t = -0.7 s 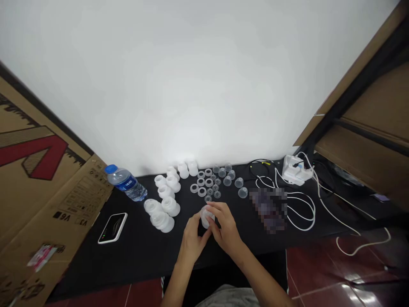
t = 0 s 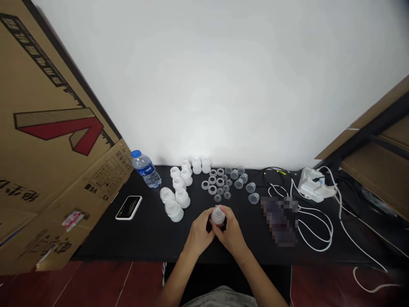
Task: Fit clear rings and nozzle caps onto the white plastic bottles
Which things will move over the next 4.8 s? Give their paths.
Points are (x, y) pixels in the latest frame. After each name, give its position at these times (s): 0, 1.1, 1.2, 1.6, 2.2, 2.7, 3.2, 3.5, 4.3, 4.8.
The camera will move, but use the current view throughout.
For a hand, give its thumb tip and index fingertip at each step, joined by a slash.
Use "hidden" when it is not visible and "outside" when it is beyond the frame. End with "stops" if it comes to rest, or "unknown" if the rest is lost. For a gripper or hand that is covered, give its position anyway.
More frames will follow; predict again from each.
white plastic bottle: (218, 218) (210, 214) (205, 213) (191, 210) stops
white plastic bottle: (183, 198) (187, 197) (188, 191) (218, 210) (224, 220) (224, 222) (226, 222) (226, 223) (199, 191) (187, 195)
clear dome cap: (218, 214) (211, 209) (205, 208) (190, 206) stops
clear dome cap: (254, 198) (254, 198) (254, 198) (254, 198) (238, 211) (234, 208) (235, 211) (235, 212) (201, 185) (186, 190)
left hand: (212, 223)/(217, 209) (185, 190)/(185, 186) (186, 189)/(186, 185) (213, 210)/(208, 203) (228, 225)/(227, 213) (226, 226)/(225, 210) (227, 226)/(225, 210) (226, 226)/(225, 210) (219, 218)/(222, 217) (217, 216)/(219, 221)
right hand: (215, 221)/(218, 207) (207, 219)/(209, 211) (202, 220)/(203, 211) (230, 210)/(228, 202) (242, 215)/(241, 203) (233, 218)/(240, 201) (224, 224)/(238, 205) (224, 224)/(239, 205) (199, 197)/(198, 184) (197, 194)/(192, 183)

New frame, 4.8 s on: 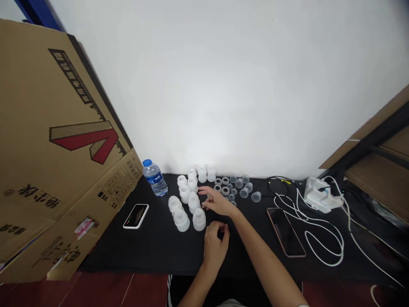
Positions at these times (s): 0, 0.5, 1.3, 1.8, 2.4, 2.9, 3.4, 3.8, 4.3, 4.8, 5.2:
clear screw ring: (218, 199) (218, 199) (217, 200) (237, 221) (231, 228) stops
left hand: (224, 226)/(226, 231) (224, 223)/(223, 229) (223, 224)/(223, 231) (226, 219)/(228, 209) (228, 215)/(227, 203) stops
right hand: (204, 203)/(199, 191) (239, 195)/(238, 194) (217, 202)/(217, 202) (240, 224)/(241, 213) (274, 224)/(287, 219) (278, 242)/(294, 228) (275, 240)/(295, 228) (273, 249)/(286, 230) (287, 250)/(305, 245) (274, 251)/(285, 235) (274, 248)/(287, 231)

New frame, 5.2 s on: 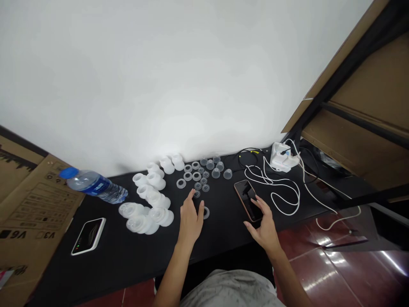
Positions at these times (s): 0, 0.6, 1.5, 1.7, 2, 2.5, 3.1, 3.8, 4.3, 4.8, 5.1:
clear screw ring: (205, 212) (205, 212) (205, 212) (205, 212) (210, 204) (214, 202) (210, 203) (208, 205) stops
clear nozzle tip: (197, 194) (197, 194) (198, 197) (198, 199) (196, 202) (204, 203) (207, 203) (208, 204) (210, 205) stops
left hand: (201, 202)/(195, 189) (200, 202)/(194, 189) (198, 200)/(198, 195) (198, 201)/(198, 197) (196, 202)/(195, 195) (203, 206)/(205, 199) (204, 209)/(207, 201) (207, 209)/(207, 198) (210, 211)/(212, 201) stops
right hand: (245, 218)/(255, 200) (247, 210)/(267, 196) (237, 211)/(243, 198) (215, 219)/(213, 205) (210, 208)/(210, 201) (215, 207)/(217, 195) (212, 208)/(213, 201) (212, 213)/(209, 208) (215, 206)/(213, 206) (214, 207)/(211, 209) (215, 204)/(214, 205)

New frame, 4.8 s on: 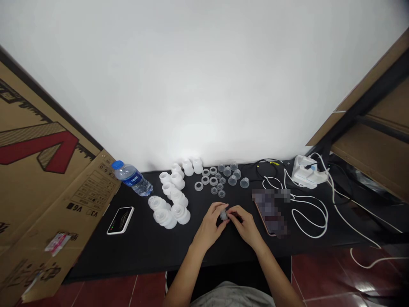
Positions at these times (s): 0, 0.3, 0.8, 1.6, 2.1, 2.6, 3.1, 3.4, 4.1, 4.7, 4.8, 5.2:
clear screw ring: (224, 214) (225, 213) (228, 215) (228, 217) (227, 215) (227, 217) (218, 209) (217, 210) (212, 207) (218, 207) stops
clear screw ring: (199, 186) (199, 186) (199, 186) (199, 186) (199, 186) (199, 186) (199, 186) (199, 186) (224, 192) (221, 204) stops
clear nozzle tip: (225, 213) (227, 213) (230, 214) (230, 216) (229, 214) (229, 216) (221, 206) (219, 206) (213, 205) (219, 205) stops
left hand: (226, 219)/(228, 205) (227, 218)/(227, 206) (228, 220)/(231, 207) (229, 220)/(230, 208) (229, 220)/(228, 208) (231, 221)/(229, 211) (221, 213)/(222, 203) (219, 213)/(219, 203) (212, 211)/(214, 202) (216, 214)/(220, 201) stops
right hand: (229, 213)/(227, 215) (231, 210)/(230, 212) (234, 210)/(233, 212) (233, 213)/(231, 216) (233, 212)/(232, 215) (234, 212)/(233, 215) (238, 202)/(235, 203) (214, 196)/(208, 193) (222, 193)/(226, 187) (222, 211)/(220, 200) (222, 211)/(220, 201) (223, 212)/(224, 202)

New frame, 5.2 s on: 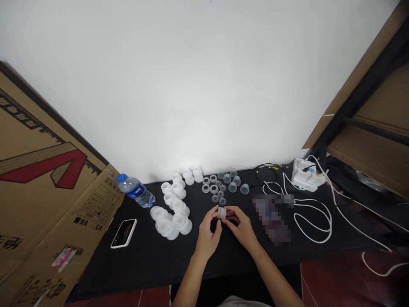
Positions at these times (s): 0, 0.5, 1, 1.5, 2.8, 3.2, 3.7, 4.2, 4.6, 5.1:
white plastic bottle: (179, 191) (179, 191) (179, 191) (194, 194) (227, 220) (220, 221) (220, 217) stops
clear screw ring: (220, 213) (212, 213) (215, 220) (215, 219) (231, 205) (228, 210) stops
clear screw ring: (223, 213) (232, 202) (226, 192) stops
clear nozzle tip: (222, 213) (215, 213) hidden hidden (232, 202) stops
left hand: (218, 221)/(218, 207) (208, 213)/(211, 208) (217, 221)/(218, 212) (217, 219)/(218, 212) (231, 230)/(224, 214) (221, 220)/(221, 210) (221, 219)/(219, 209) stops
right hand: (223, 219)/(224, 209) (235, 209)/(235, 198) (205, 198)/(193, 191) (195, 188)/(194, 189) (231, 206)/(225, 201) (228, 209)/(226, 208) (230, 210)/(227, 203) (229, 209)/(227, 206) (231, 206)/(229, 209) (230, 208)/(226, 204)

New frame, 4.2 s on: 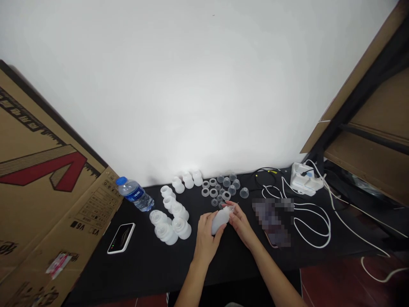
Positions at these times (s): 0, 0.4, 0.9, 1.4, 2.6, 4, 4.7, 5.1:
white plastic bottle: (220, 221) (218, 220) (220, 221) (220, 218) (217, 216) (219, 218) (227, 206) (226, 208)
clear dome cap: (244, 193) (244, 193) (244, 193) (244, 193) (236, 202) (227, 202) (234, 196) (233, 200)
clear screw ring: (227, 211) (226, 211) (227, 212) (227, 207) (225, 209) (224, 207) (232, 199) (231, 203)
clear nozzle tip: (230, 208) (230, 206) (230, 208) (230, 204) (228, 206) (227, 202) (234, 196) (233, 200)
left hand: (221, 224)/(219, 212) (220, 223)/(217, 212) (222, 224)/(217, 212) (220, 222)/(216, 213) (217, 220)/(214, 211) (221, 222)/(217, 212) (218, 223)/(220, 219) (234, 243)/(232, 249)
right hand: (229, 213)/(226, 210) (231, 210)/(229, 213) (230, 212)/(226, 208) (232, 209)/(229, 200) (239, 198)/(241, 198) (224, 215)/(229, 197) (224, 211)/(228, 202) (222, 215)/(224, 207)

